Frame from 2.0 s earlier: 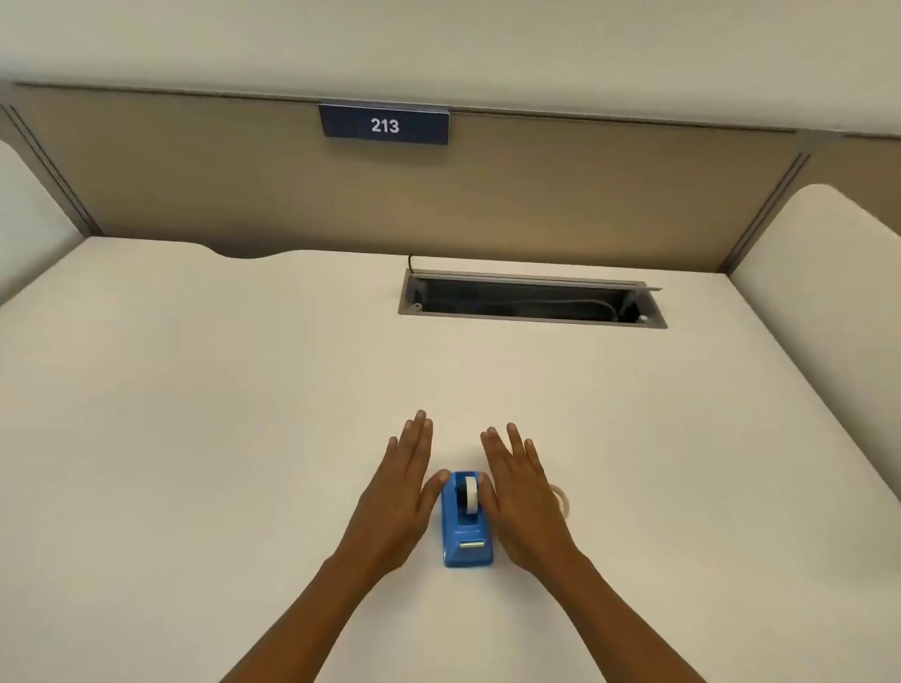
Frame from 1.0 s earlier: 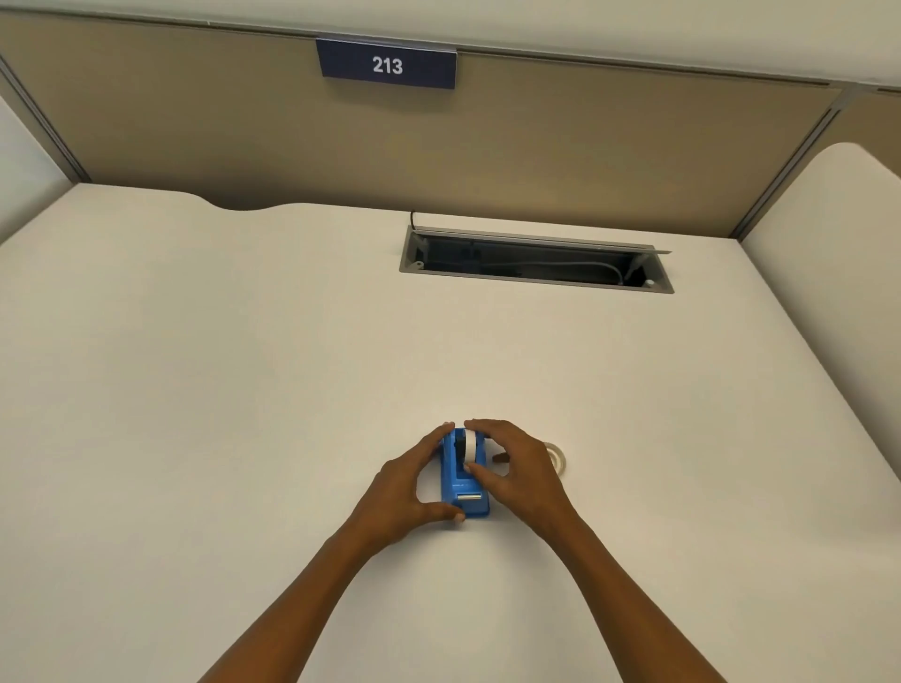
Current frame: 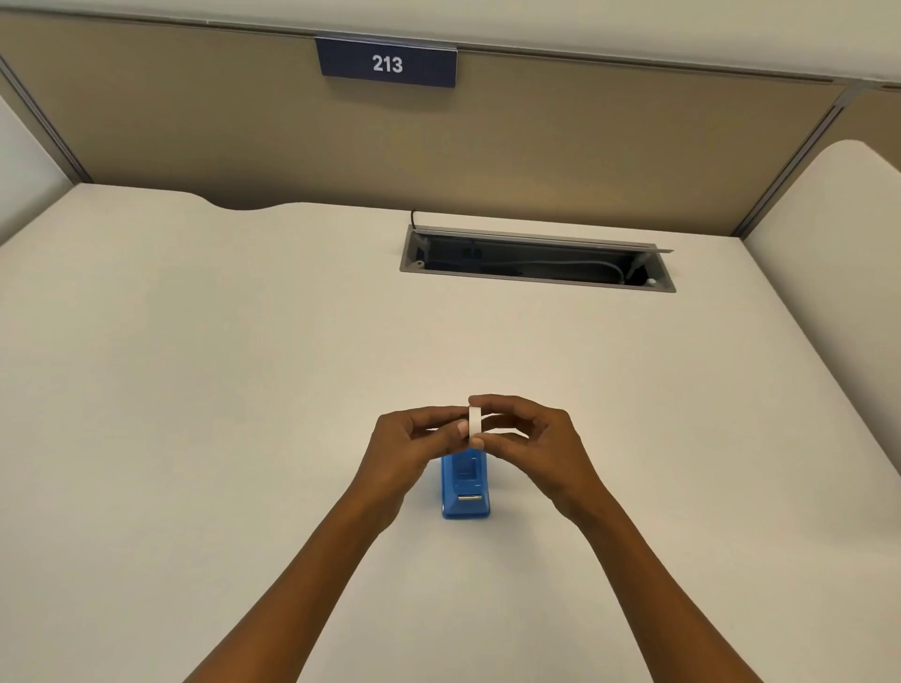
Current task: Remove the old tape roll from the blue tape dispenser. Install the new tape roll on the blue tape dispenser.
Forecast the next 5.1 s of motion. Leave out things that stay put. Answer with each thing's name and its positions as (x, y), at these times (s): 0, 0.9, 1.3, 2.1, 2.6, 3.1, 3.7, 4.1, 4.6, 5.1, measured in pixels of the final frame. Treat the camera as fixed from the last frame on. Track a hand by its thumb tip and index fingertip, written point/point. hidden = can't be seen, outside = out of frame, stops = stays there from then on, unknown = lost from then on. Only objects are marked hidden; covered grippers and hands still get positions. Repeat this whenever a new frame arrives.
small white tape roll: (474, 423) (489, 392) (468, 386) stops
clear glossy tape roll: (550, 460) (550, 460) (550, 462) (551, 465) (519, 460) (504, 464) (470, 461) (473, 458) (467, 441) (466, 441)
black dispenser spindle: (467, 429) (463, 430) (451, 431) (467, 448) (499, 456) (494, 461) (477, 461) (481, 457) (459, 441) (458, 442)
left hand: (466, 424)/(473, 406) (453, 427)/(458, 421) (445, 434)/(444, 415) (462, 446)/(463, 427) (489, 463)/(495, 437) (488, 468)/(491, 444) (466, 466)/(459, 441) (467, 464)/(467, 444) (473, 471)/(454, 401) (470, 459)/(463, 416)
right hand: (471, 439)/(472, 400) (487, 411)/(497, 363) (462, 403)/(468, 367) (535, 489)/(525, 450) (510, 492)/(512, 435) (496, 494)/(499, 435) (489, 473)/(485, 434) (483, 472)/(481, 444) (474, 454)/(475, 430) (469, 453)/(473, 432)

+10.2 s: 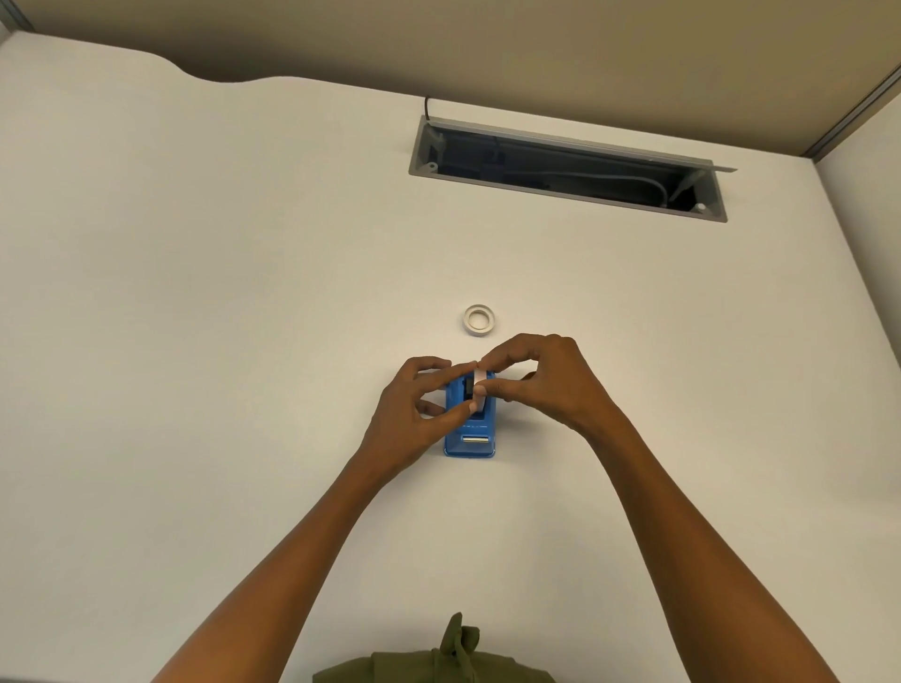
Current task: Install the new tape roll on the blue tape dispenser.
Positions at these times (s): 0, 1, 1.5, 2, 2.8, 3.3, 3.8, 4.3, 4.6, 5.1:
left hand: (471, 400)/(467, 361) (476, 400)/(473, 361) (473, 399)/(470, 359) (474, 401)/(472, 362) (476, 400)/(472, 360) (474, 400)/(472, 360) (476, 400)/(471, 361) (484, 454)/(475, 350) stops
right hand: (475, 386)/(480, 369) (492, 369)/(487, 373) (483, 381)/(481, 373) (480, 392)/(481, 380) (486, 388)/(483, 388) (488, 372)/(483, 372) (487, 388)/(486, 394) (489, 377)/(495, 377) (497, 389)/(501, 391) (492, 400)/(498, 404)

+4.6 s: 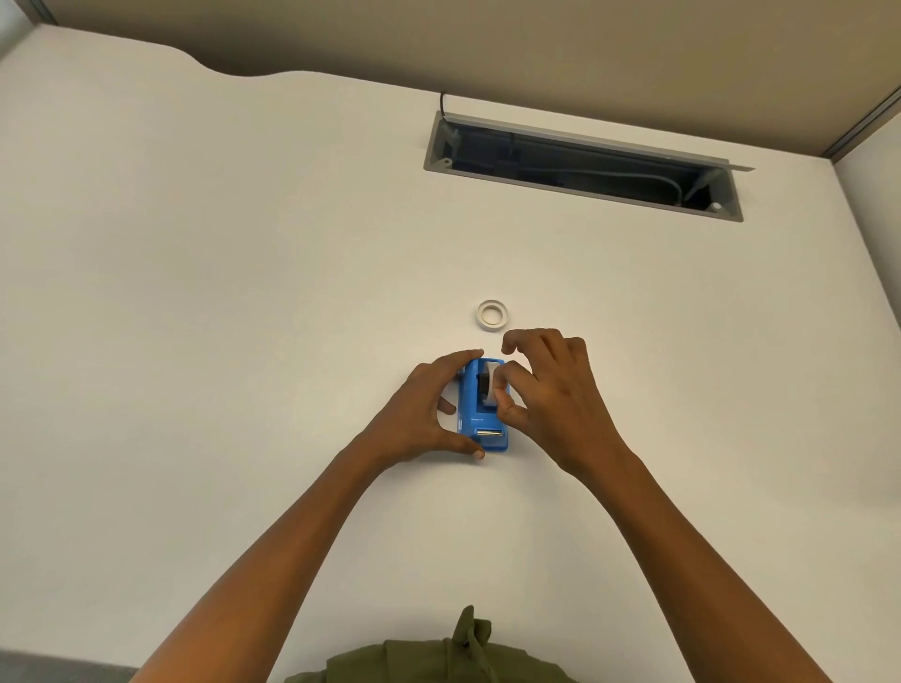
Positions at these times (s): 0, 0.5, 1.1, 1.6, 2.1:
right hand: (511, 383)/(515, 385) (506, 394)/(512, 398) (500, 419)/(507, 408) (496, 438)/(499, 429) (502, 439)/(494, 429)

